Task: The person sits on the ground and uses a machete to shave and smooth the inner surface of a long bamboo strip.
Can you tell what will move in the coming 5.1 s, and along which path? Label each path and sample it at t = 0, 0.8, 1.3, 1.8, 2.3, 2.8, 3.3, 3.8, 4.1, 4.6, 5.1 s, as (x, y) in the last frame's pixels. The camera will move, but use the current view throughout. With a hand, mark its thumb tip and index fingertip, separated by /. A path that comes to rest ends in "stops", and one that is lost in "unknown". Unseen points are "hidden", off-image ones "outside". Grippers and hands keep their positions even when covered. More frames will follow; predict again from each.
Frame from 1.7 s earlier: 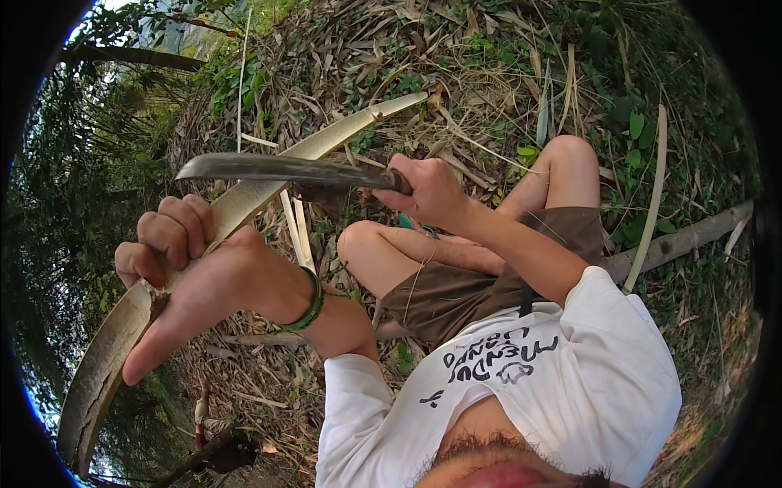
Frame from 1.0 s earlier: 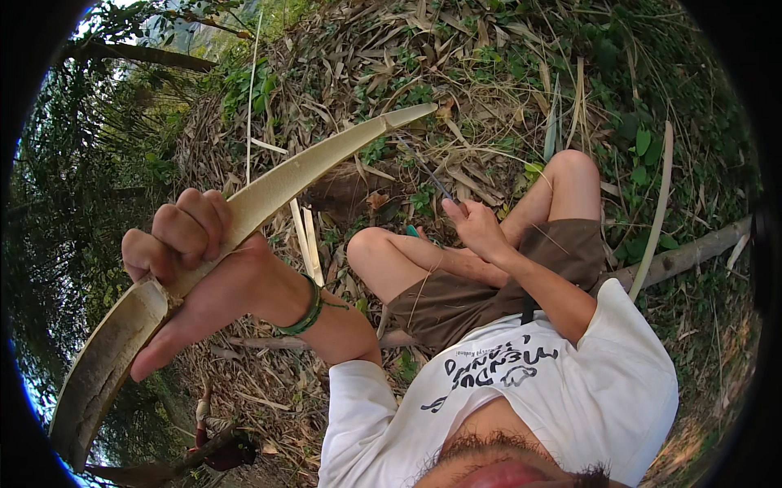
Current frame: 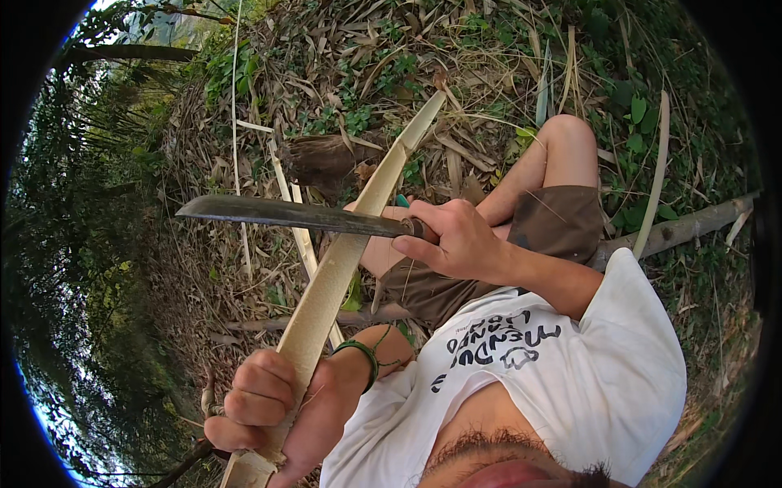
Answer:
long split bamboo strip: (330, 287) (340, 258) (324, 259) (264, 275) (307, 277) (306, 325) (297, 375) (286, 392) (304, 367) (333, 277) (324, 271)
machete with reddish handle: (324, 218) (382, 164) (446, 117) (394, 140) (384, 151) (401, 136) (417, 127) (416, 124) (418, 127) (387, 171) (400, 148)
left hand: outside/(256, 425) outside/(266, 433) outside/(238, 408) outside/(171, 472) outside/(215, 475) outside/(246, 478) outside/(280, 481) outside/(278, 485) outside outside/(247, 482) outside/(228, 468)
right hand: (403, 230)/(410, 214) (431, 181)/(456, 187) (459, 136)/(477, 153) (418, 159)/(441, 179) (408, 169)/(436, 182) (422, 148)/(446, 158) (440, 138)/(459, 151) (440, 139)/(456, 153) (439, 141)/(456, 156) (425, 172)/(448, 173) (427, 147)/(450, 152)

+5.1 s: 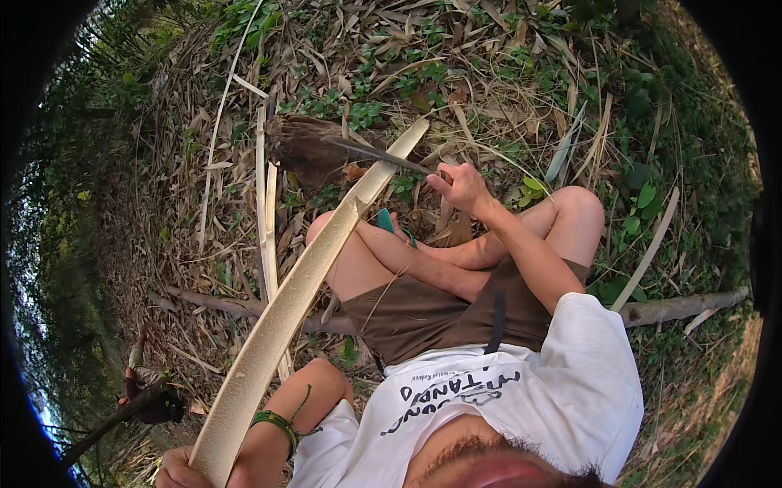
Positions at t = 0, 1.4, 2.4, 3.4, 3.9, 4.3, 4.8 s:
long split bamboo strip: (295, 296) (260, 308) (208, 260) (183, 167) (186, 147) (180, 149) (163, 155)
machete with reddish handle: (401, 162) (323, 178) (377, 152) (434, 132) (421, 121) (416, 111) (433, 133)
right hand: (432, 171)/(450, 182) (381, 218)/(406, 233) (401, 192)/(418, 209) (434, 145)/(450, 171) (434, 138)/(450, 164) (438, 125)/(453, 157) (442, 146)/(450, 174)

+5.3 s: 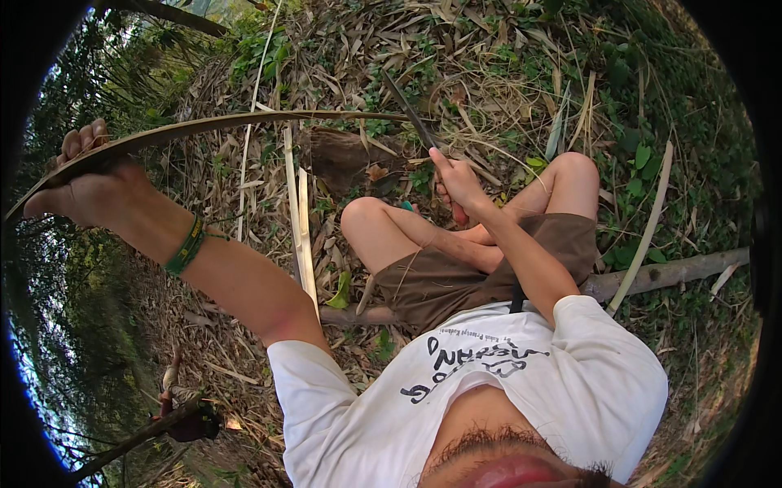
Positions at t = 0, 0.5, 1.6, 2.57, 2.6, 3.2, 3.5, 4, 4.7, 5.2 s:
long split bamboo strip: (195, 126) (232, 150) (255, 172) (240, 120) (239, 125) (230, 123) (230, 120) (222, 83) (422, 13) (360, 49)
machete with reddish handle: (420, 128) (358, 127) (364, 140) (461, 128) (460, 127) (420, 124) (409, 126) (400, 71) outside outside
left hand: (38, 229)/(65, 167) (36, 311)/(69, 210) (53, 363)/(78, 255) (37, 224)/(78, 164) (40, 226)/(78, 169) (49, 205)/(80, 165) (45, 198)/(77, 152) unknown
right hand: (433, 152)/(441, 180) (379, 164)/(398, 188) (405, 163)/(426, 186) (469, 134)/(481, 156) (462, 134)/(474, 157) (433, 141)/(447, 169) (430, 145)/(441, 169) (395, 119)/(408, 121) outside outside

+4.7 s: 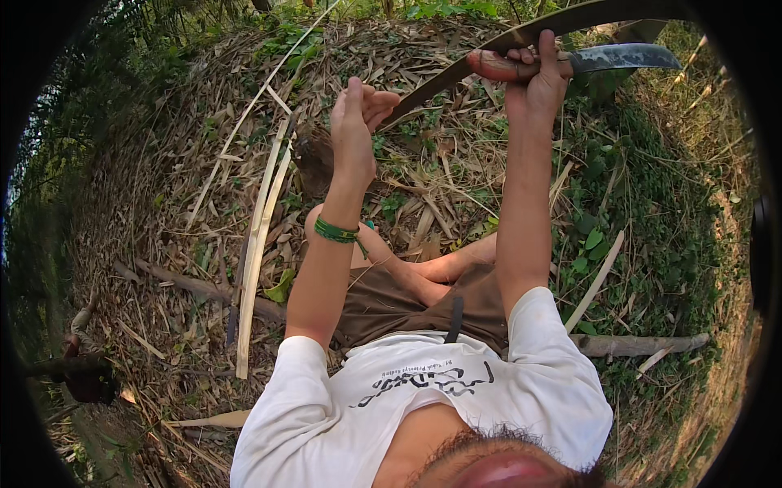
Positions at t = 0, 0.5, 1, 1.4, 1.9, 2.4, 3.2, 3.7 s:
long split bamboo strip: (470, 63) (407, 70) (280, 117) (335, 131) (393, 146) (404, 152) (368, 133) (256, 121)
machete with reddish handle: (580, 60) (537, 75) (449, 164) (379, 144) (363, 155) (421, 141) (422, 140) (334, 158)
left hand: (345, 80)/(372, 91) (237, 128)/(270, 111) (118, 154)/(159, 158) (165, 189)/(215, 166) (322, 235)/(316, 204) (356, 217)/(344, 198) (261, 166)/(265, 163) unknown
right hand: (549, 39)/(545, 51) (528, 50)/(515, 60) (434, 178)/(437, 192) (405, 187)/(413, 211) (405, 203)/(415, 218) (430, 177)/(437, 201) (431, 161)/(434, 188) (384, 199)/(397, 218)

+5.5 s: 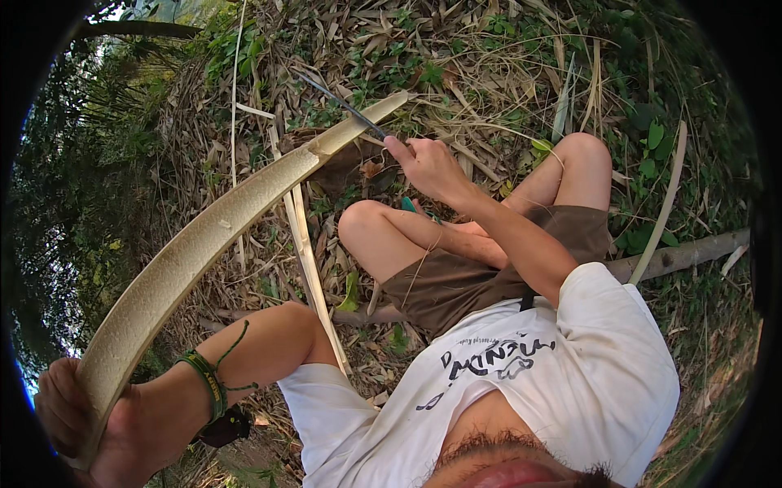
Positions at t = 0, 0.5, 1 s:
machete with reddish handle: (360, 117) (363, 132) (421, 100)
right hand: (388, 143)/(409, 163) (401, 149)/(418, 165) (432, 122)/(448, 148)

